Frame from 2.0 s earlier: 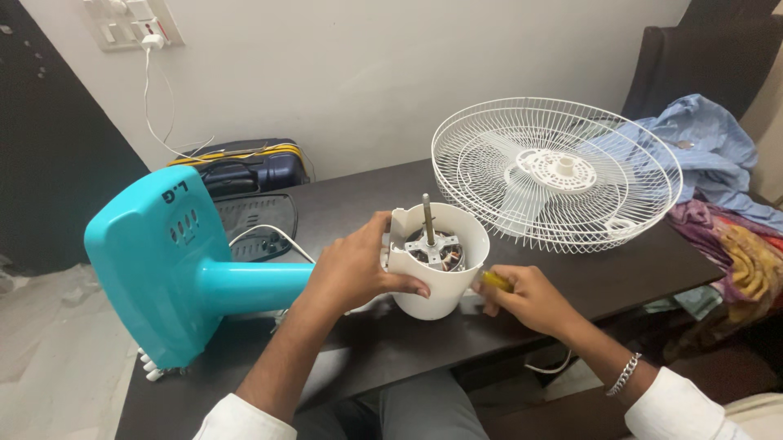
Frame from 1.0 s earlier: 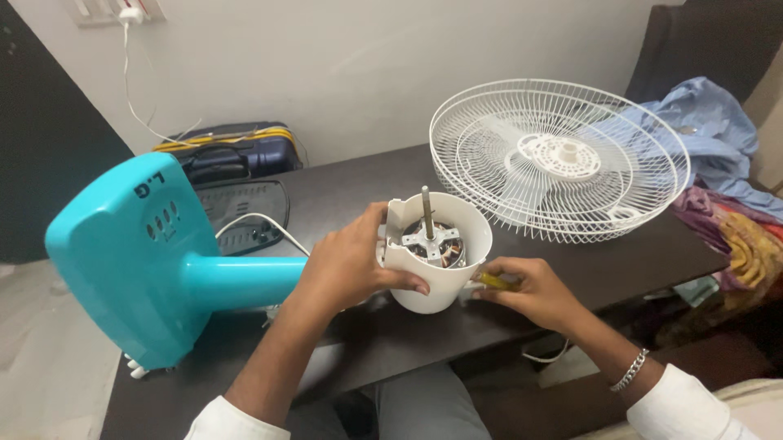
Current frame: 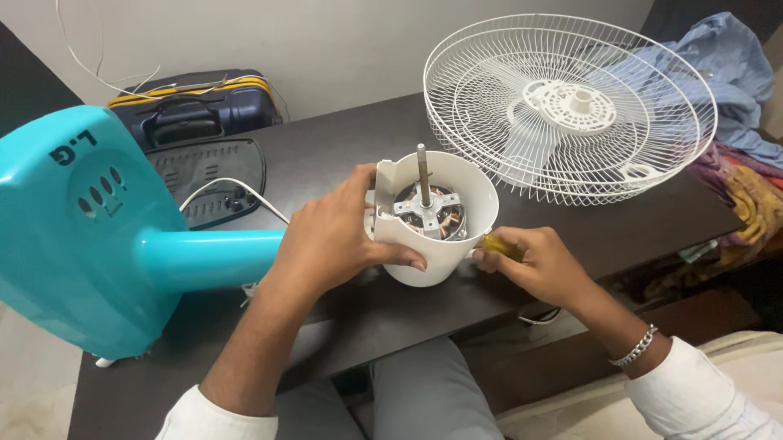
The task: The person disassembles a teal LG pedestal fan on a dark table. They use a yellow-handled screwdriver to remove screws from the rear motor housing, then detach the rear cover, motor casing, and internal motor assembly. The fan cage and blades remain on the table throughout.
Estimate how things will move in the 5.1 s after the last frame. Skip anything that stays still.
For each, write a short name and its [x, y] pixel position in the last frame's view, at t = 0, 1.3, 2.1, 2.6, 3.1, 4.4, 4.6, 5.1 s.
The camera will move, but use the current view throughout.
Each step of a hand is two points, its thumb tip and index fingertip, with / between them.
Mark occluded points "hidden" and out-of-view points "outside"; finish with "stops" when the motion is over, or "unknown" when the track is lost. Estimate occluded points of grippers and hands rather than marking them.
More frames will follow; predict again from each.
right hand: [482, 256]/[479, 253] [483, 266]/[484, 238] [488, 259]/[489, 251] [486, 261]/[487, 250] [486, 263]/[492, 256] [484, 251]/[485, 260] [490, 272]/[490, 249] [491, 274]/[494, 245]

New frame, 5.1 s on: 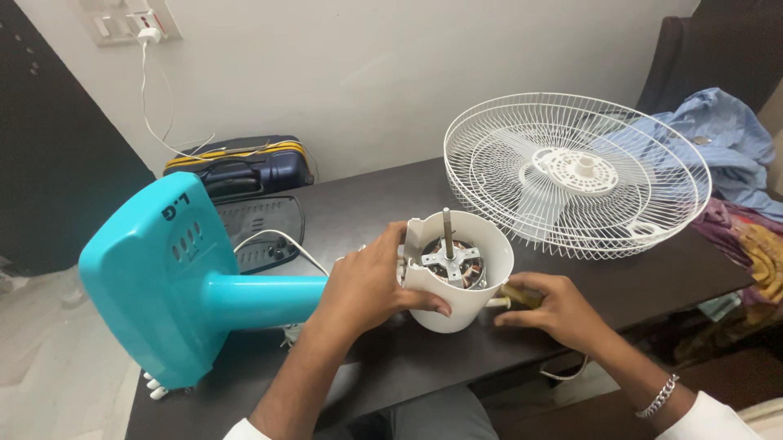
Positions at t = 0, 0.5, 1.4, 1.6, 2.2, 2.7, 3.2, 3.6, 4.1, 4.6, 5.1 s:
teal fan stand with motor: [247, 302] [252, 301] [244, 305] [243, 306] [239, 306] [247, 308] [244, 305] [230, 305] [184, 297] [159, 304] [185, 299]
yellow-handled screwdriver: [519, 295] [514, 290] [622, 212] [644, 185] [658, 195] [514, 268] [520, 260] [518, 261] [523, 257] [649, 228] [675, 119]
white plastic motor cover: [455, 275] [457, 277] [454, 275] [452, 276] [447, 279] [456, 281] [457, 279] [453, 282] [475, 296] [578, 260] [638, 128]
small white oscillation knob: [499, 303] [495, 304] [574, 204] [598, 214] [620, 217] [642, 220] stops
white wing bolt: hidden hidden hidden hidden hidden [353, 330] [353, 330] [353, 330] [326, 305] [300, 291] hidden
left hand: [449, 316]/[409, 230] [437, 320]/[407, 226] [437, 320]/[400, 227] [436, 322]/[400, 227] [435, 321]/[398, 240] [403, 325]/[382, 244] [389, 309]/[364, 282] [381, 306]/[356, 283] [361, 276]/[336, 248] [335, 261]/[323, 236] [355, 273]/[326, 250]
right hand: [504, 317]/[505, 290] [504, 299]/[505, 305] [587, 225]/[595, 218] [604, 208]/[621, 181] [635, 192]/[627, 209] [454, 319]/[490, 251] [453, 310]/[498, 248] [456, 319]/[500, 254] [475, 319]/[507, 238] [589, 313]/[629, 213] [623, 183]/[687, 98]

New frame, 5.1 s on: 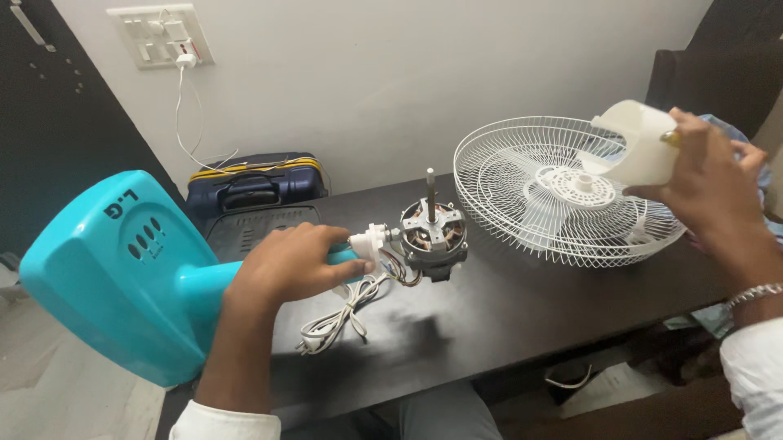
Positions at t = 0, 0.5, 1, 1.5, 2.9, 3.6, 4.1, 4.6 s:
teal fan stand with motor: [220, 286] [230, 292] [223, 293] [138, 311] [264, 302] [280, 292] [300, 244] [307, 238]
yellow-handled screwdriver: [672, 138] [663, 148] [624, 184] [437, 306] [492, 249] [499, 249] [525, 245] [527, 244]
white plastic motor cover: [634, 144] [626, 161] [635, 169] stops
bundled white power cord: [343, 314] [343, 314] [343, 314] [343, 314] [343, 314] [343, 314] [329, 324] [174, 401]
push-button switch assembly: [179, 375] [179, 375] [179, 375] [179, 375] [179, 375] [179, 375] [210, 338] [220, 335]
white wing bolt: hidden hidden hidden hidden [365, 315] [371, 304] [405, 272] [411, 271]
left hand: [371, 269]/[344, 250] [372, 278]/[349, 261] [368, 279]/[345, 259] [303, 259]/[282, 233] [397, 297]/[373, 280] [361, 366]/[352, 355] [346, 356]/[344, 327] [159, 406]/[180, 381]
right hand: [625, 198]/[681, 119] [620, 200]/[670, 136] [586, 206]/[626, 195] [432, 312]/[408, 294] [444, 295]/[477, 245] [448, 282]/[482, 246] [480, 265]/[504, 239] [486, 263]/[509, 237]

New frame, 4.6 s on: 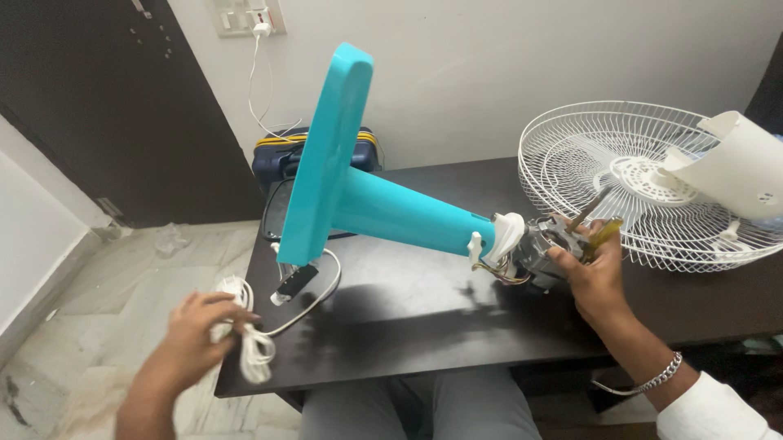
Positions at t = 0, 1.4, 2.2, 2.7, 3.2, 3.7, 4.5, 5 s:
teal fan stand with motor: [373, 205] [361, 233] [368, 246] [362, 248] [345, 243] [348, 249] [356, 245] [354, 246]
yellow-handled screwdriver: [603, 233] [591, 221] [582, 209] [578, 214] [580, 229] [587, 238] [583, 246] [579, 250]
bundled white power cord: [248, 336] hidden hidden [249, 284] stops
push-button switch assembly: [295, 282] [281, 297] [276, 295] [273, 302] [270, 310] stops
white wing bolt: [475, 248] [459, 254] [465, 255] [459, 257] [453, 257] [454, 263] [452, 268] [451, 270]
left hand: [230, 341]/[249, 322] [251, 281]/[260, 260] [290, 311]/[285, 267] [341, 262]/[325, 243] [451, 274]/[448, 240] [464, 281]/[445, 253] [436, 281]/[467, 261] [460, 282]/[447, 256]
right hand: [554, 249]/[583, 225] [540, 245]/[574, 219] [538, 238]/[565, 200] [534, 242]/[554, 212] [531, 247]/[553, 217] [535, 250]/[574, 234] [532, 259]/[565, 226] [532, 262]/[571, 241]

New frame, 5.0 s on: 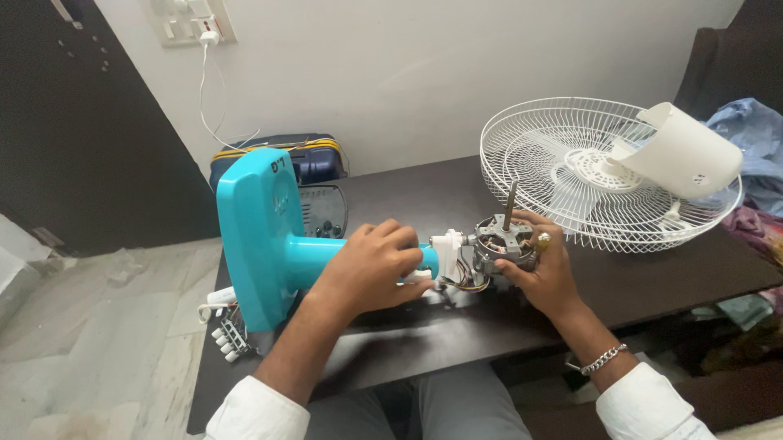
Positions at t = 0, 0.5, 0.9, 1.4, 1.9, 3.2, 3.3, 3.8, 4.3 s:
yellow-handled screwdriver: [540, 244] [539, 229] [541, 237] [546, 227] [542, 229] [535, 227] stops
left hand: [429, 289]/[413, 264] [408, 288]/[442, 257] [416, 289]/[442, 269] [431, 290]/[421, 266] [416, 291]/[437, 275] [421, 266]/[420, 260] [415, 277]/[418, 264] [411, 292]/[424, 269] [428, 283]/[426, 267]
right hand: [497, 261]/[532, 237] [502, 252]/[528, 226] [504, 260]/[532, 228] [504, 257]/[529, 221] [496, 259]/[522, 225] [498, 254]/[519, 220] [499, 254]/[522, 221] stops

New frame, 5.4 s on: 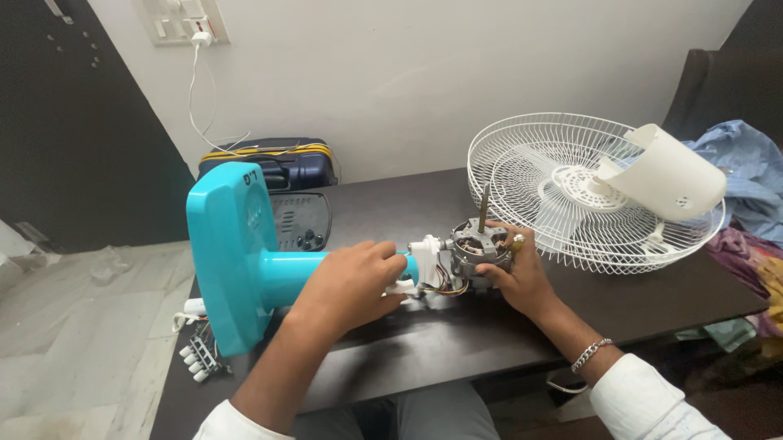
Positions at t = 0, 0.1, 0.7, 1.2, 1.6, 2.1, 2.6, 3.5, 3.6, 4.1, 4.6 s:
yellow-handled screwdriver: [515, 243] [514, 243] [515, 243] [514, 245] [516, 244] [517, 245] [516, 245] [470, 298] [446, 297] [438, 281] [585, 200]
white wing bolt: [400, 288] [399, 287] [400, 286] [397, 291] [401, 282] [408, 292] [401, 270] [393, 270] [394, 275] [396, 284] [532, 199]
left hand: [398, 296]/[392, 274] [403, 294]/[396, 271] [394, 290]/[391, 272] [404, 304]/[396, 277] [407, 289]/[388, 282] [397, 291]/[408, 284] [409, 283]/[405, 252] [397, 285]/[389, 262] [395, 289]/[388, 266] [394, 300]/[389, 274] [388, 300]/[387, 254]
right hand: [478, 266]/[503, 236] [479, 266]/[503, 239] [477, 266]/[501, 235] [480, 266]/[505, 243] [481, 265]/[505, 241] [483, 265]/[506, 241] [482, 265]/[506, 241] [450, 294]/[464, 287] [425, 302]/[439, 290] [409, 294]/[420, 296] [548, 216]/[554, 203]

